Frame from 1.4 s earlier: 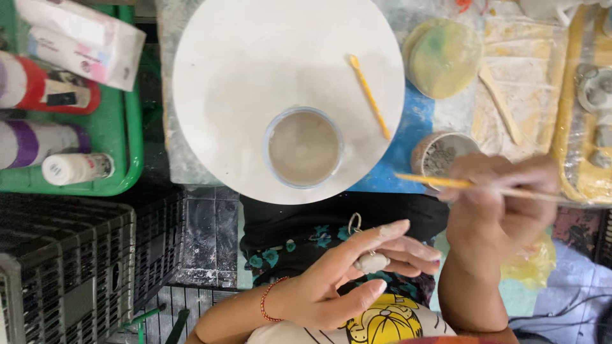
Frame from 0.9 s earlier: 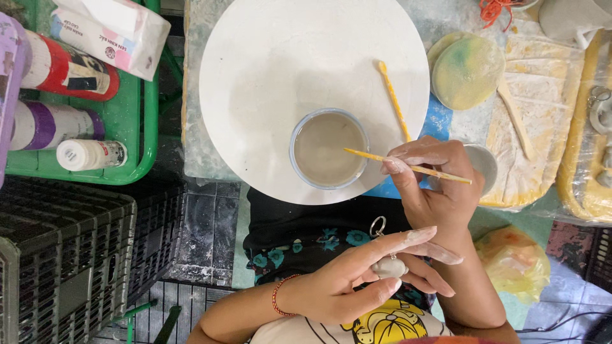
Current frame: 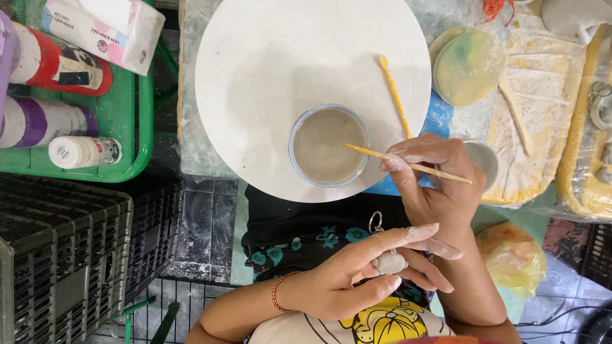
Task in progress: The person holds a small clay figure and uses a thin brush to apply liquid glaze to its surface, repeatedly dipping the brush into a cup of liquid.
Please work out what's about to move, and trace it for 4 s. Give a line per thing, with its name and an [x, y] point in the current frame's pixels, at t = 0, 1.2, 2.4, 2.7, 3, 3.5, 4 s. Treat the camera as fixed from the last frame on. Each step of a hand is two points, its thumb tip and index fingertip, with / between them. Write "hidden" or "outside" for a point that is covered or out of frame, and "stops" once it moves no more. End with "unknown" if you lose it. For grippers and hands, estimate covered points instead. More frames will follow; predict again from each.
thin yellow paintbrush: [407, 163] [513, 212] [469, 311] [467, 314] [466, 311] [468, 314] [473, 314]
left hand: [399, 282]/[428, 233] [386, 270]/[418, 229] [387, 283]/[417, 255] [387, 280]/[413, 258] [387, 279]/[423, 250] [389, 279]/[428, 249] [388, 278]/[435, 249]
right hand: [388, 152]/[409, 156] [540, 196]/[530, 199] [448, 307]/[477, 296] [442, 311]/[473, 298] [445, 306]/[467, 299] [450, 309]/[473, 300] [445, 307]/[474, 299]

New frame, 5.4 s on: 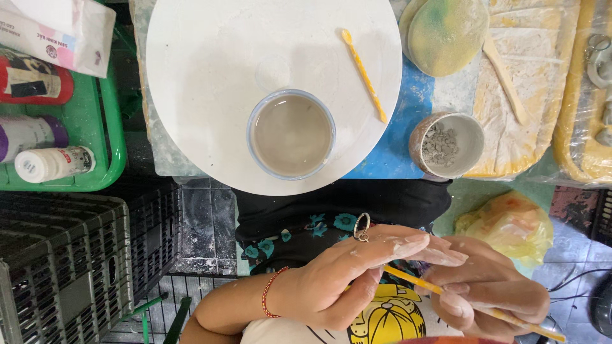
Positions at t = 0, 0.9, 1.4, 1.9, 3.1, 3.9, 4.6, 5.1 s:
thin yellow paintbrush: [469, 302] [466, 285] [469, 295] [469, 296] [475, 292] [475, 289] [470, 303] [464, 297]
left hand: [372, 269]/[404, 245] [378, 275]/[413, 246] [380, 275]/[403, 248] [378, 272]/[411, 244] [374, 275]/[401, 236] [384, 275]/[418, 229] [382, 276]/[415, 231] [382, 263]/[411, 211]
right hand: [443, 292]/[477, 281] [453, 283]/[466, 270] [449, 290]/[472, 273] [449, 292]/[477, 278] [454, 281]/[479, 273] [457, 275]/[481, 266] [450, 296]/[474, 284] [440, 285]/[468, 277]

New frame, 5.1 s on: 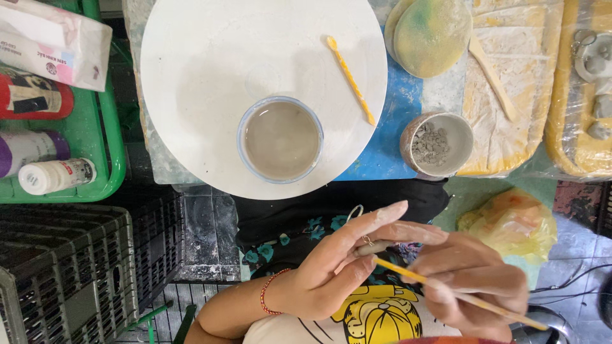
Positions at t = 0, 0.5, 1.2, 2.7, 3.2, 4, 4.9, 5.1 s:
small gray clay figure with keyring: [370, 248] [368, 249] [370, 245] [371, 239] [369, 239] [370, 238] stops
thin yellow paintbrush: [456, 293] [451, 280] [454, 273] [457, 267] [445, 263] [445, 263] [446, 259] [448, 264]
left hand: [373, 261]/[398, 208] [374, 257]/[392, 210] [370, 252]/[393, 194] [370, 242]/[392, 191] stops
right hand: [433, 282]/[460, 273] [429, 267]/[451, 260] [439, 268]/[462, 259] [441, 256]/[466, 250] [433, 256]/[454, 249] [432, 252]/[450, 249] [433, 248]/[451, 246] [436, 255]/[456, 251]

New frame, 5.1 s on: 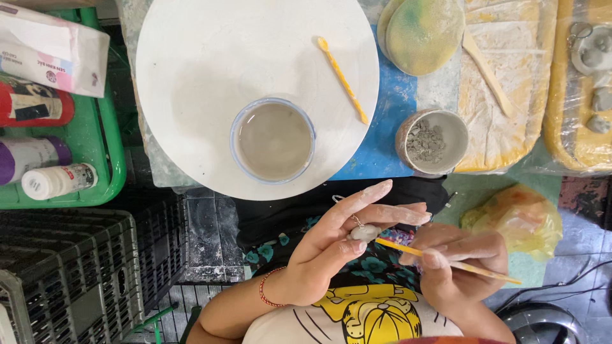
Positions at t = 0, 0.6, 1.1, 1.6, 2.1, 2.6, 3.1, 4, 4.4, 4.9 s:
thin yellow paintbrush: [444, 260] [435, 254] [443, 253] [435, 254] [430, 253] [436, 252] [445, 264] [440, 262] stops
left hand: [363, 239]/[384, 188] [362, 236]/[382, 181] [362, 232]/[383, 179] [363, 234]/[383, 181] [362, 236]/[379, 182] [337, 238]/[377, 172] [342, 232]/[375, 174] [353, 231]/[378, 172] stops
right hand: [431, 251]/[452, 247] [420, 242]/[441, 238] [428, 241]/[448, 238] [421, 243]/[440, 237] [416, 243]/[435, 239] [423, 241]/[438, 237] [435, 259]/[451, 248] [426, 256]/[439, 245] [426, 255]/[437, 244] [425, 255]/[440, 250]

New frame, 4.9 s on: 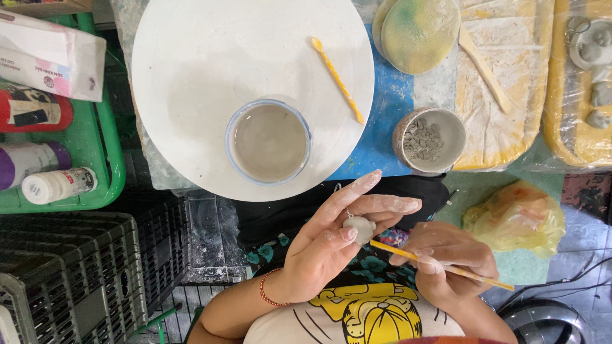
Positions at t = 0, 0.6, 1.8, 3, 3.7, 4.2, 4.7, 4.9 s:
small gray clay figure with keyring: [359, 229] [363, 231] [365, 236] [368, 234] [366, 233] [367, 236] [372, 231] [390, 222]
thin yellow paintbrush: [438, 264] [433, 249] [443, 265] [478, 266] [436, 289] [443, 277] [431, 264] [461, 229]
left hand: [353, 230]/[373, 175] [354, 224]/[383, 175] [356, 218]/[394, 184] [348, 227]/[390, 172] [361, 229]/[394, 179] [361, 231]/[394, 177] [350, 231]/[382, 174] [379, 248]/[384, 179]
right hand: [425, 255]/[440, 249] [430, 243]/[434, 235] [429, 264]/[442, 253] [426, 279]/[441, 271] [377, 278]/[399, 273] [370, 260]/[416, 270] [369, 244]/[400, 256] [402, 226]/[443, 238]

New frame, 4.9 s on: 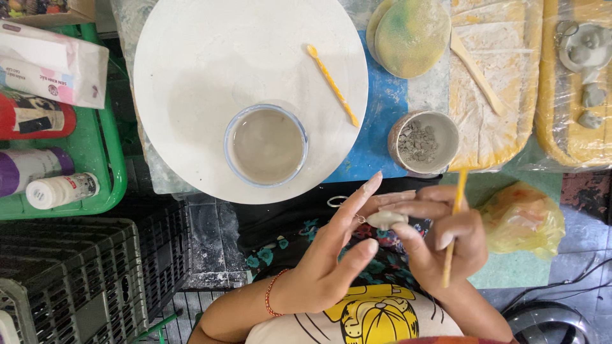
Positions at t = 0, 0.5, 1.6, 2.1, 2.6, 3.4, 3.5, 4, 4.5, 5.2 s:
small gray clay figure with keyring: [385, 220] [385, 228] [371, 221] [371, 228] [369, 227] [366, 226] [364, 225] [353, 219] [345, 232] [332, 237]
thin yellow paintbrush: [454, 225] [448, 218] [433, 230] [453, 248] [425, 271] [427, 265] [424, 263] [464, 232] [470, 259] [462, 275]
left hand: [374, 244]/[377, 177] [385, 255]/[383, 204] [375, 240]/[359, 208] [370, 250]/[362, 209] [369, 248]/[359, 209] [367, 246]/[359, 211] [366, 243]/[359, 209] [361, 237]/[341, 201] [352, 255]/[319, 204] [348, 254]/[308, 213]
right hand: [397, 224]/[437, 233] [402, 224]/[437, 228] [394, 228]/[421, 247] [489, 274]/[465, 243] [407, 264]/[426, 259] [412, 253]/[432, 250] [412, 252]/[429, 248] [454, 230]/[454, 219] [469, 256]/[463, 242] [463, 273]/[457, 252]

